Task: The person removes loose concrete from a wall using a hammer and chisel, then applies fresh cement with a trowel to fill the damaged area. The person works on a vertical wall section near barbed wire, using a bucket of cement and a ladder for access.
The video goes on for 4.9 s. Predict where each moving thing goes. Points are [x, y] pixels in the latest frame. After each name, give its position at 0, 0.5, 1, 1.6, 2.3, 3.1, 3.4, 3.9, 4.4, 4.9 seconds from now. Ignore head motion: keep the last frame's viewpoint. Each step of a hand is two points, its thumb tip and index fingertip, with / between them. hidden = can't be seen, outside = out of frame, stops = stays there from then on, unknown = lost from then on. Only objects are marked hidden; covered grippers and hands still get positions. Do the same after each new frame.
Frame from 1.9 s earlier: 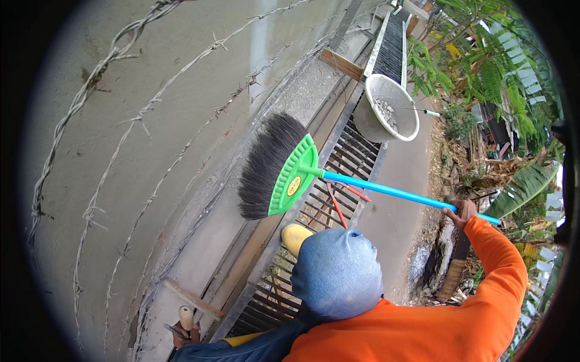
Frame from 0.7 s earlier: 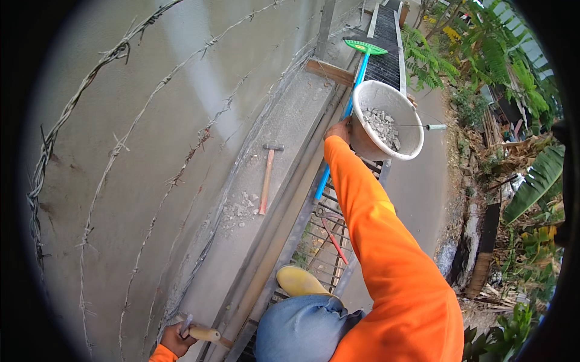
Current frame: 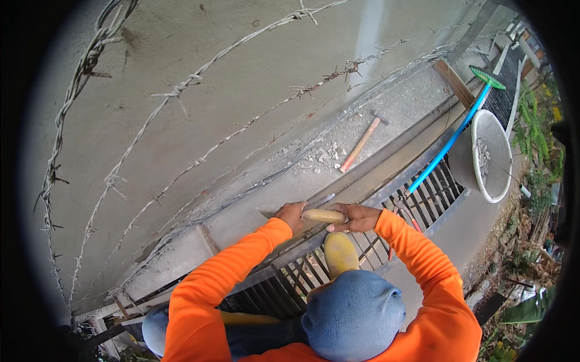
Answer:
green broom with blue handle: [462, 129] [462, 129] [462, 129] [462, 129] [485, 102] [476, 103] stops
wooden-handled trowel: [301, 214] [295, 200] [366, 184] [438, 109] [453, 82] [409, 187] [414, 184] [357, 197] [351, 153] [305, 173]
wooden-handled hammer: [362, 143] [362, 143] [362, 143] [362, 143] [362, 143] [366, 135] [366, 132] [308, 199] [219, 267] [217, 270]
small steel chisel: [319, 202] [282, 222] [285, 222] [291, 219] [227, 261] [327, 170] [353, 145] [279, 212] [196, 278] [199, 282]
left hand: [304, 218]/[304, 207] [274, 228]/[275, 220] [292, 225]/[288, 221] [300, 223]/[294, 221] [233, 264]/[231, 261] [352, 169]/[344, 154] [353, 156]/[344, 144] [276, 234]/[271, 213] [192, 295]/[190, 277] [199, 301]/[194, 280]
right hand: [331, 221]/[331, 210] [313, 214]/[319, 202] [390, 210]/[398, 199] [420, 127]/[429, 124] [439, 99]/[450, 103] [414, 206]/[419, 209] [423, 199]/[429, 202] [369, 195]/[373, 191] [357, 157]/[362, 156] [318, 179]/[315, 178]

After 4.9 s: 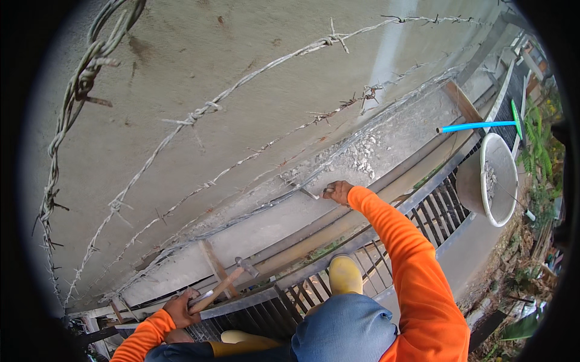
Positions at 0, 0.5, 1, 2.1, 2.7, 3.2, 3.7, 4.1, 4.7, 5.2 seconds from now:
wooden-handled trowel: [313, 195] [319, 204] [349, 189] [331, 192] [341, 180] [354, 190] [353, 192] [329, 173] [337, 169] [388, 161]
wooden-handled hammer: [220, 289] [225, 299] [218, 299] [231, 297] [236, 286] [238, 289] [244, 289] [241, 285] [243, 283] [245, 279]
small steel chisel: [201, 298] [208, 309] [201, 311] [198, 302] [198, 291] [206, 294] [209, 295] [206, 291] [211, 286] [216, 280]
left hand: [200, 317]/[196, 296] [204, 327]/[200, 309] [201, 327]/[197, 308] [195, 317]/[195, 303] [195, 304]/[197, 287] [199, 308]/[201, 290] [208, 305]/[206, 292] [201, 300]/[204, 286] [203, 295]/[209, 281] [207, 292]/[210, 273]
right hand: [326, 201]/[322, 199] [331, 203]/[335, 199] [354, 190]/[360, 186] [346, 193]/[343, 183] [346, 184]/[347, 180] [367, 195]/[367, 190] [334, 195]/[350, 197] [312, 172]/[328, 174] [324, 172]/[341, 171] [373, 166]/[382, 164]

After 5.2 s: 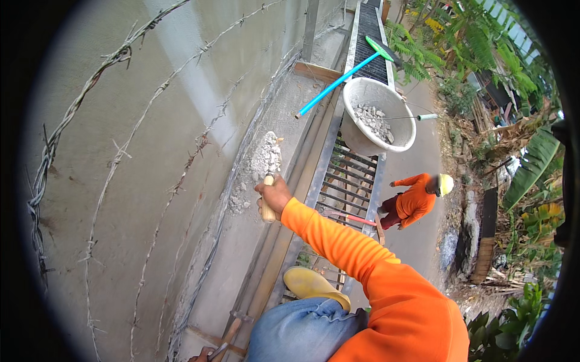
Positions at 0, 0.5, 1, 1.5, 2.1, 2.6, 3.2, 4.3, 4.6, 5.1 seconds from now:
wooden-handled trowel: [267, 174] [298, 158] [266, 198] [265, 190] [268, 209] [245, 205] [248, 194] [294, 162] [258, 206] [270, 182]
wooden-handled hammer: [228, 337] [228, 338] [225, 349] [222, 351] [223, 346] [220, 346] [220, 347] [224, 336] [221, 340] [220, 344]
small steel chisel: [217, 351] [216, 351] outside outside [215, 358] [211, 360] [211, 360] [213, 348] [210, 353] [210, 357]
left hand: outside/[209, 349] outside/[212, 355] outside outside outside/[210, 360] outside/[204, 355] outside/[203, 358] [215, 361]/[206, 352] outside/[200, 350] outside/[202, 356]
right hand: [257, 187]/[266, 179] [301, 166]/[298, 172] [270, 197]/[274, 199] [268, 191]/[270, 194] [270, 211]/[277, 215] [235, 207]/[248, 214] [240, 197]/[254, 191] [303, 166]/[298, 172] [262, 202]/[266, 207] [273, 179]/[278, 184]

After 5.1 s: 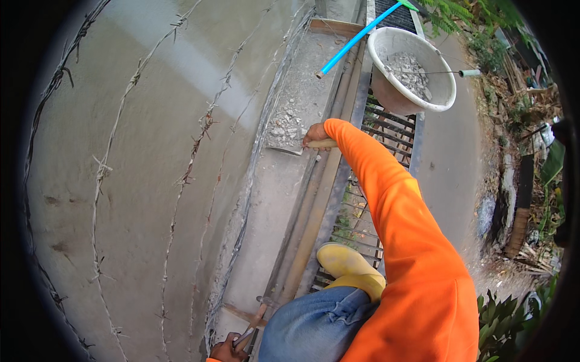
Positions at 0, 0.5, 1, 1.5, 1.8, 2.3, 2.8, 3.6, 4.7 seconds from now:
wooden-handled trowel: [299, 150] [291, 167] [282, 155] [281, 148] [303, 130] [307, 141] [291, 134] [273, 165] [287, 152]
small steel chisel: [243, 337] [241, 335] [243, 336] [242, 334] [246, 327] [246, 324] [239, 335] [240, 338] [245, 331]
left hand: [240, 349]/[235, 335] [240, 346]/[234, 333] [242, 347]/[238, 337] [241, 345]/[235, 332] [246, 341]/[238, 325] [246, 338]/[237, 322] [237, 346]/[232, 332] [238, 346]/[231, 334] [241, 343]/[237, 327]
right hand: [303, 147]/[308, 152] [294, 166]/[299, 170] [269, 158]/[288, 153] [272, 152]/[286, 149] [294, 136]/[300, 133] [318, 138]/[312, 145] [283, 151]/[285, 141] [260, 173]/[272, 168] [278, 162]/[283, 159]

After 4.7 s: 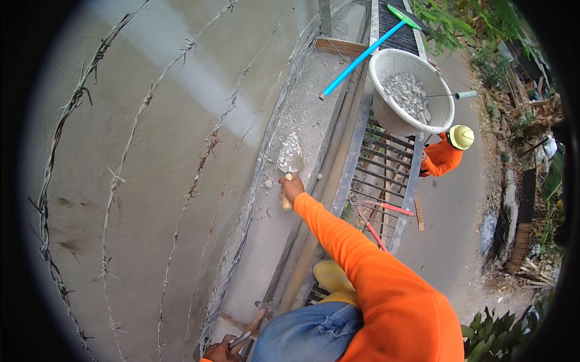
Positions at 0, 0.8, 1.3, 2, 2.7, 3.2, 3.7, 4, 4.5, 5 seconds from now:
wooden-handled trowel: [289, 170] [291, 184] [296, 173] [308, 148] [374, 156] stops
wooden-handled hammer: [251, 327] [261, 309] [251, 329] [258, 308] [258, 291] [286, 239] [286, 181] [298, 198] [308, 220] [302, 204]
small steel chisel: [239, 340] [240, 341] [240, 341] hidden hidden [269, 252] [258, 263] [279, 214] [286, 212] [268, 201]
left hand: [235, 351]/[232, 336] [239, 347]/[232, 332] [242, 360]/[233, 343] [235, 350]/[230, 336] [244, 325]/[243, 312] [282, 273]/[273, 257] [259, 258]/[261, 252] [279, 210]/[280, 207] [293, 213]/[292, 213] [264, 199]/[265, 199]
right hand: [280, 179]/[284, 176] [299, 191]/[302, 191] [303, 169]/[304, 173] [311, 148]/[316, 149] [379, 168]/[387, 156] [319, 224]/[321, 220] [284, 185]/[283, 187] [296, 202]/[296, 203] [304, 221]/[299, 221] [300, 210]/[298, 219]

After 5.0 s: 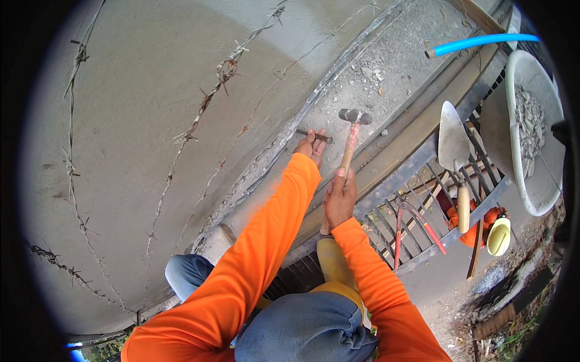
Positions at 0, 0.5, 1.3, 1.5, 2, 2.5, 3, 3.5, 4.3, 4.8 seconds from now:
wooden-handled hammer: [345, 165] [349, 165] [361, 144] [358, 149] [359, 160] [359, 152] [365, 155] [355, 157] [379, 147] [389, 131]
small steel chisel: [314, 136] [329, 122] [333, 111] [333, 113] [332, 125] [319, 116] [339, 115] [323, 110] [347, 97] [351, 80]
left hand: [310, 132]/[312, 131] [319, 120]/[321, 120] [319, 114]/[317, 110] [317, 115]/[317, 112] [333, 123]/[332, 121] [326, 112]/[325, 109] [344, 114]/[348, 111] [325, 108]/[333, 104] [347, 95]/[357, 94] [347, 78]/[358, 74]
right hand: [340, 172]/[334, 178] [354, 158]/[350, 171] [358, 137]/[357, 151] [357, 139]/[357, 152] [358, 154]/[353, 167] [361, 144]/[357, 158] [361, 148]/[354, 157] [353, 146]/[348, 155] [371, 144]/[364, 148] [379, 123]/[377, 132]

